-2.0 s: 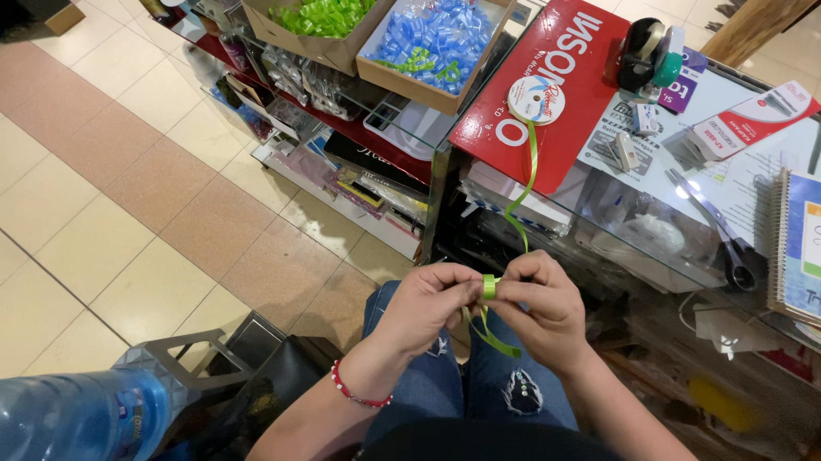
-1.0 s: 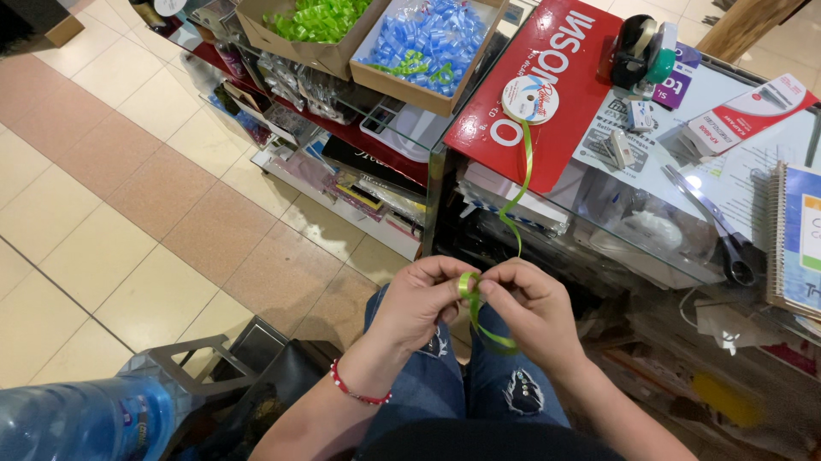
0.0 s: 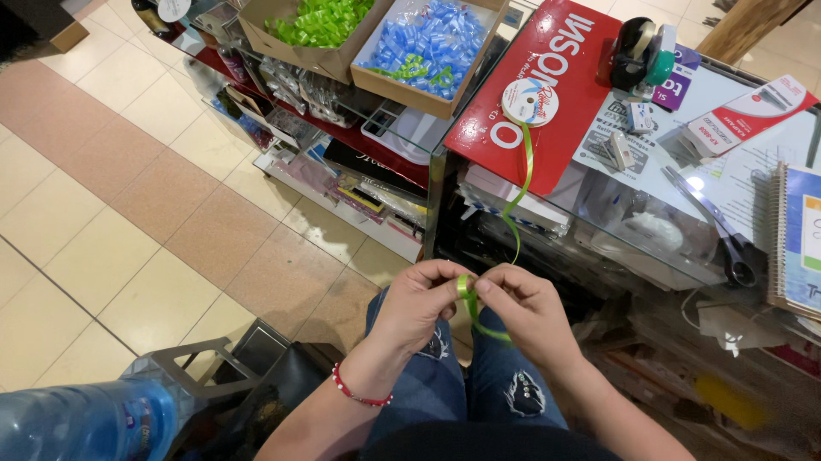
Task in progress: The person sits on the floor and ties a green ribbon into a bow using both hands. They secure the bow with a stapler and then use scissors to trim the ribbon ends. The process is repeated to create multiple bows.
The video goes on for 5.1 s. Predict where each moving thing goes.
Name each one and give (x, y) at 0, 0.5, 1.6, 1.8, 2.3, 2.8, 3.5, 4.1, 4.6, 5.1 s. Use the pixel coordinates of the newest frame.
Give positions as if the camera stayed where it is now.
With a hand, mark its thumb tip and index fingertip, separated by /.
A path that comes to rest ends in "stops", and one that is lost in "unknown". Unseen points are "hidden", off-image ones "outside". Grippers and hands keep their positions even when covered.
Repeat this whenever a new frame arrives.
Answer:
green satin ribbon: (466, 289) (469, 289) (469, 286) (476, 289) (461, 271) (481, 259) (532, 261) (555, 264) (541, 265) (501, 271)
left hand: (476, 280)/(471, 276) (471, 277)/(468, 272) (471, 278)/(472, 277) (473, 282)/(475, 282) (461, 256)/(466, 260) (487, 248)/(485, 252) (534, 256)/(528, 260) (550, 262)/(544, 265) (544, 262)/(540, 264) (502, 263)/(500, 266)
right hand: (477, 283)/(473, 299) (479, 285)/(475, 296) (484, 278)/(486, 286) (489, 276)/(489, 286) (468, 299)/(468, 298) (509, 257)/(506, 260) (549, 236)/(542, 241) (579, 241)/(573, 244) (550, 239)/(554, 241) (513, 264)/(515, 252)

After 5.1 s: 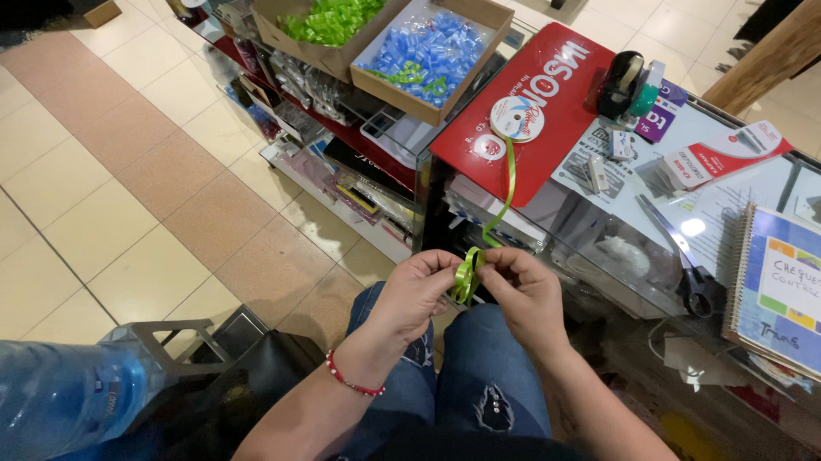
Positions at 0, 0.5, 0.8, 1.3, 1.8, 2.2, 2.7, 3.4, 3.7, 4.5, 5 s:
green satin ribbon: (467, 275) (457, 267) (458, 270) (466, 276) (453, 264) (445, 263) (451, 269) stops
left hand: (468, 267)/(466, 270) (456, 260)/(458, 260) (455, 264)/(455, 261) (463, 270)/(462, 263) (459, 262)/(455, 255) (451, 263)/(445, 256) (455, 267)/(450, 258) (456, 268)/(455, 260) stops
right hand: (480, 270)/(483, 258) (461, 267)/(467, 255) (457, 264)/(462, 253) (466, 270)/(468, 259) (468, 262)/(466, 253) (456, 263)/(452, 267) (457, 265)/(452, 270) (464, 271)/(456, 272) (460, 265)/(455, 269) (462, 251)/(461, 255) (464, 245)/(459, 248)

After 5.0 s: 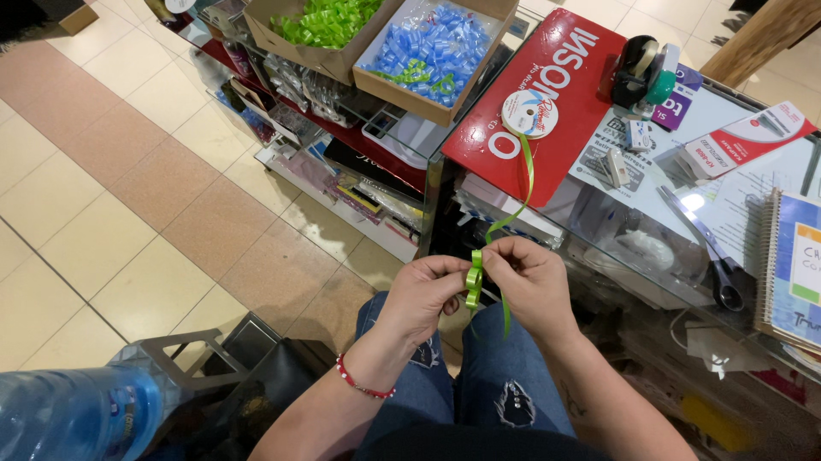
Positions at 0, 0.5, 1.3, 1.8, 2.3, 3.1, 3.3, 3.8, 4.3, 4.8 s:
right hand: (484, 253)/(480, 256) (479, 268)/(478, 272) (480, 271)/(476, 278) (475, 269)/(476, 275) (484, 273)/(478, 279) stops

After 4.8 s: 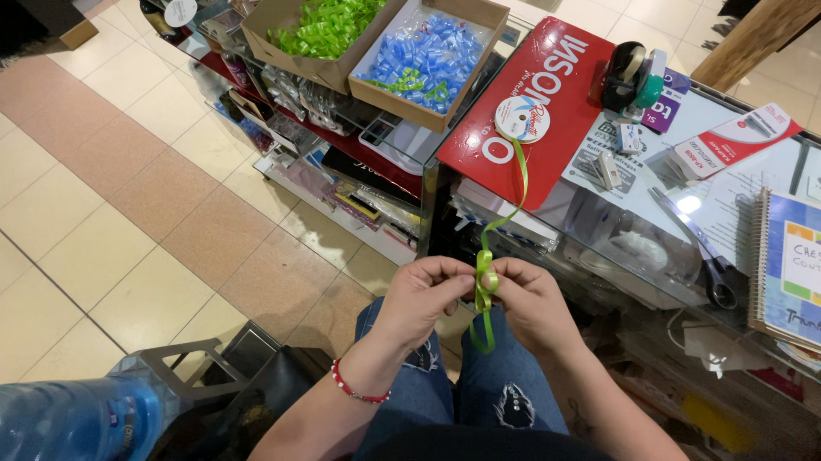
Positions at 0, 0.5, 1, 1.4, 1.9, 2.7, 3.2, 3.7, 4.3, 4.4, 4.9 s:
green satin ribbon: (485, 280) (484, 278) (468, 279) (467, 282) (476, 284) (472, 275) (473, 277) (483, 282) (480, 280) (475, 280) (472, 278)
right hand: (477, 276)/(477, 283) (480, 271)/(476, 282) (478, 275)/(471, 281) (478, 274)/(473, 283) (480, 279)/(476, 283) (486, 277)/(484, 280) (480, 280)/(481, 280) (488, 276)/(484, 281) (491, 279)/(486, 280) (500, 276)/(495, 274) (604, 185)/(626, 166)

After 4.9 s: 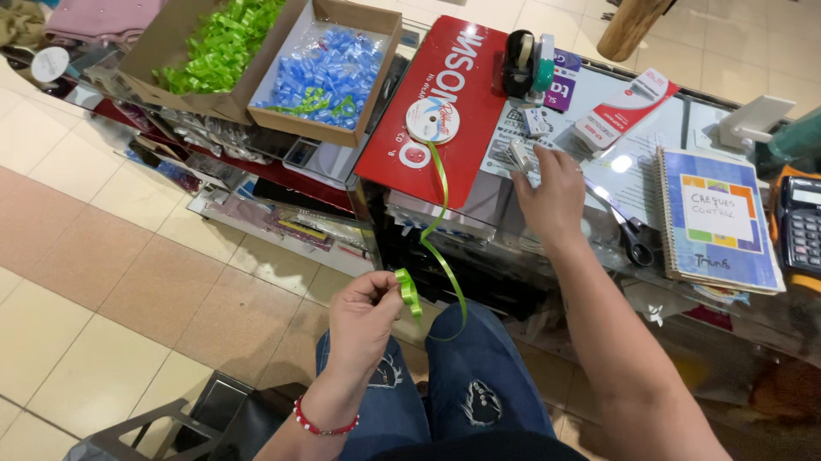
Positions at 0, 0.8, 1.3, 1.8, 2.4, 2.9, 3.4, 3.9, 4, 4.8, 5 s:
green satin ribbon: (408, 291) (399, 292) (398, 299) (402, 304) (406, 307) (412, 304) (409, 300) (398, 290) (396, 287) (394, 278) (394, 279)
small white stapler: (521, 156) (443, 266) (427, 287) (429, 292) (427, 295) (430, 292) (429, 296) (440, 265) (469, 238) (530, 159) (527, 161)
left hand: (405, 287)/(405, 280) (395, 292)/(393, 283) (394, 294)/(393, 287) (399, 299)/(401, 292) (402, 304)/(405, 294) (405, 302)/(404, 285) (412, 298)/(415, 295) (410, 287)/(406, 274) (406, 283)/(404, 273) stops
right hand: (519, 172)/(534, 150) (455, 274)/(440, 255) (428, 296)/(426, 273) (419, 303)/(419, 276) (419, 302)/(418, 284) (427, 296)/(424, 283) (424, 298)/(420, 285) (444, 275)/(443, 244) (477, 240)/(471, 215) (532, 177)/(549, 145) (580, 205)/(602, 183)

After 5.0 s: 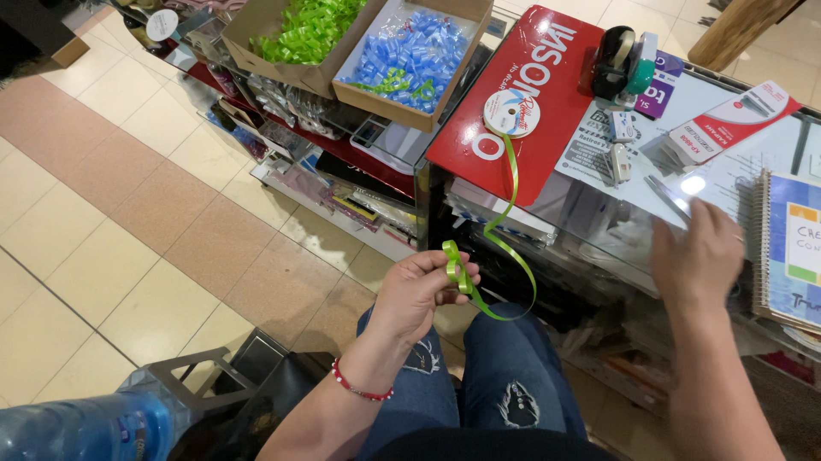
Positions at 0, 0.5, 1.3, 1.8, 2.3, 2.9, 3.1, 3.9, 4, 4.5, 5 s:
green satin ribbon: (457, 266) (444, 258) (447, 260) (430, 262) (425, 258) (400, 240) (396, 239) (394, 242) (391, 241) (403, 248) (402, 250)
black-handled scissors: (673, 205) (688, 224) (478, 300) (451, 315) (456, 317) (448, 321) (447, 321) (442, 326) (442, 331) (445, 322) (444, 324)
left hand: (464, 269)/(469, 260) (449, 258)/(453, 254) (449, 258)/(453, 255) (433, 264)/(441, 259) (431, 257)/(440, 255) (395, 232)/(406, 229) (388, 232)/(401, 229) (385, 234)/(404, 232) (384, 233)/(401, 232) (391, 239)/(409, 238) (392, 240)/(410, 240)
right hand: (662, 220)/(691, 200) (701, 251)/(712, 249) (486, 342)/(478, 326) (465, 353)/(457, 334) (469, 352)/(452, 332) (463, 356)/(448, 334) (464, 358)/(449, 336) (458, 364)/(435, 345) (458, 365)/(435, 349) (456, 353)/(436, 349) (456, 355)/(433, 343)

